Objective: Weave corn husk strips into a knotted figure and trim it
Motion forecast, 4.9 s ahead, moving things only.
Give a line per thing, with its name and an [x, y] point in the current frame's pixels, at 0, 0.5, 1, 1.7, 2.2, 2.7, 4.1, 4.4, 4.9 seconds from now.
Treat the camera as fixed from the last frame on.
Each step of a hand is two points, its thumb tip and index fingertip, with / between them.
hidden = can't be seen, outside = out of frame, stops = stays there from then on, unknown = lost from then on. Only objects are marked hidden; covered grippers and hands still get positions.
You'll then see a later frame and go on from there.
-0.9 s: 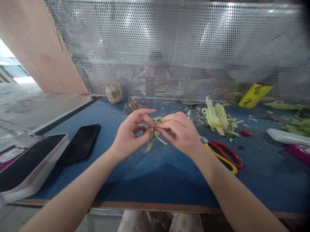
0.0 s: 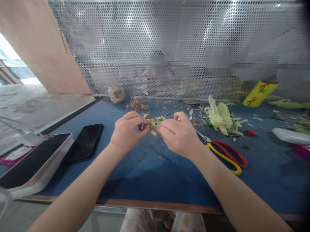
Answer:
knotted corn husk figure: [154, 127] [152, 127] [160, 134] [160, 138] [163, 136] [156, 124] [153, 120] [154, 122] [157, 120]
left hand: [146, 124]/[151, 124] [146, 124]/[150, 125] [152, 134]/[155, 134] [152, 133]/[153, 141] [155, 133]/[156, 134] [151, 124]/[150, 126] [144, 122]/[147, 124] [148, 125]/[150, 126] [151, 126]/[154, 125]
right hand: [163, 128]/[164, 136] [163, 130]/[163, 139] [166, 128]/[163, 129] [167, 133]/[173, 136] [162, 126]/[164, 129] [156, 128]/[152, 126] [157, 124]/[154, 115] [156, 125]/[159, 127] [160, 123]/[159, 128]

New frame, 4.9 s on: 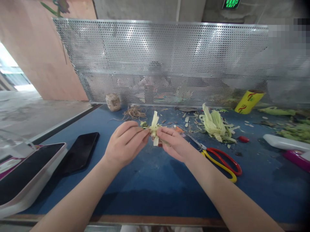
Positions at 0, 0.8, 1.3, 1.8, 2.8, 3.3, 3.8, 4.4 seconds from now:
knotted corn husk figure: [154, 129] [151, 129] [159, 142] [156, 147] stops
scissors with red and yellow handles: [216, 159] [216, 159] [209, 154] [204, 154] [195, 151] [190, 152] [186, 153] [186, 155]
left hand: [148, 135]/[151, 135] [145, 132]/[149, 132] [151, 138]/[155, 140] [153, 141]/[153, 143] [151, 144]/[157, 144] stops
right hand: [156, 133]/[156, 137] [175, 132]/[175, 133] [221, 163]/[216, 156] [207, 160]/[218, 155] [196, 158]/[206, 151] [190, 159]/[199, 152] [186, 160]/[195, 155] [185, 160]/[193, 156]

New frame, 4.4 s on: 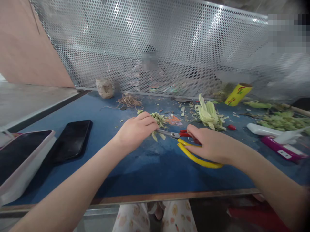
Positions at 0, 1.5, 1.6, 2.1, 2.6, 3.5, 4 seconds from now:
knotted corn husk figure: [156, 134] [148, 142] [148, 143] [153, 121] [163, 130] [164, 134] [167, 137]
scissors with red and yellow handles: [186, 140] [192, 137] [185, 132] [171, 134] [179, 132] stops
left hand: [153, 130]/[157, 130] [138, 146]/[155, 135] [137, 155]/[154, 140] [157, 119]/[156, 115] [165, 128]/[163, 122] [166, 136]/[160, 120] [164, 136]/[166, 124]
right hand: [185, 145]/[192, 141] [188, 138]/[196, 139] [180, 132]/[187, 134] [173, 138]/[175, 136] [168, 131]/[167, 134] [167, 132]/[168, 132] [171, 134]/[170, 135]

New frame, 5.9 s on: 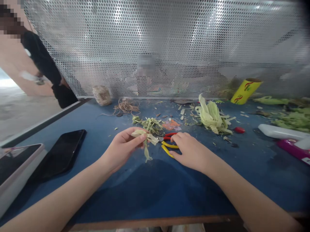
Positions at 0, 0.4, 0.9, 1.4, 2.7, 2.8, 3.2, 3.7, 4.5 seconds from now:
knotted corn husk figure: [146, 138] [151, 144] [151, 147] [151, 150] [162, 163] [162, 163] [148, 153] [147, 150] [125, 137]
scissors with red and yellow handles: [168, 143] [168, 143] [168, 143] [168, 143] [168, 143] [168, 143] [168, 143] [171, 142] [175, 129]
left hand: [147, 136]/[147, 135] [154, 143]/[154, 143] [155, 145]/[153, 145] [157, 154]/[157, 144] [154, 159]/[165, 158] [153, 158]/[164, 159] [146, 149]/[149, 149] [145, 149]/[145, 143] [133, 131]/[131, 138]
right hand: [173, 150]/[173, 147] [164, 151]/[160, 141] [165, 153]/[162, 150] [167, 150]/[165, 152] [161, 154]/[163, 158] [161, 152]/[162, 159] [173, 153]/[174, 145] [180, 147]/[173, 142] [177, 140]/[182, 128]

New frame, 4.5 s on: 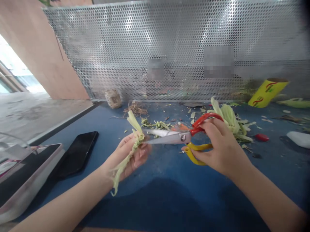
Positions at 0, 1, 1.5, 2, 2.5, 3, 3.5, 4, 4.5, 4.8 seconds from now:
left hand: [144, 136]/[142, 143] [139, 138]/[137, 141] [144, 137]/[136, 146] [145, 135]/[136, 147] [144, 135]/[137, 145] [139, 138]/[137, 141] [139, 138]/[137, 140] [141, 138]/[136, 142] [146, 139]/[142, 143] [145, 137]/[139, 144]
right hand: [189, 146]/[195, 134] [195, 141]/[199, 130] [197, 139]/[201, 131] [198, 139]/[201, 132] [191, 149]/[195, 131] [189, 150]/[195, 130] [189, 150]/[195, 130] [189, 150]/[194, 133] [191, 149]/[195, 135] [192, 149]/[197, 134]

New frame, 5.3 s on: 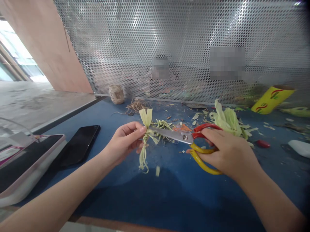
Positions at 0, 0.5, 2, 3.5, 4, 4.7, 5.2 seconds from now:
knotted corn husk figure: [146, 137] [153, 136] [147, 132] [151, 143] stops
scissors with red and yellow handles: [195, 142] [186, 153] [194, 146] [195, 152] [194, 153] stops
left hand: [148, 130]/[142, 136] [152, 132]/[152, 136] [150, 129]/[148, 133] [152, 139]/[155, 139] [152, 139]/[155, 140] stops
right hand: [192, 149]/[202, 139] [186, 155]/[184, 149] [190, 154]/[188, 143] [192, 160]/[193, 154] [193, 162]/[189, 153] [192, 166]/[196, 163] [190, 164]/[195, 162]

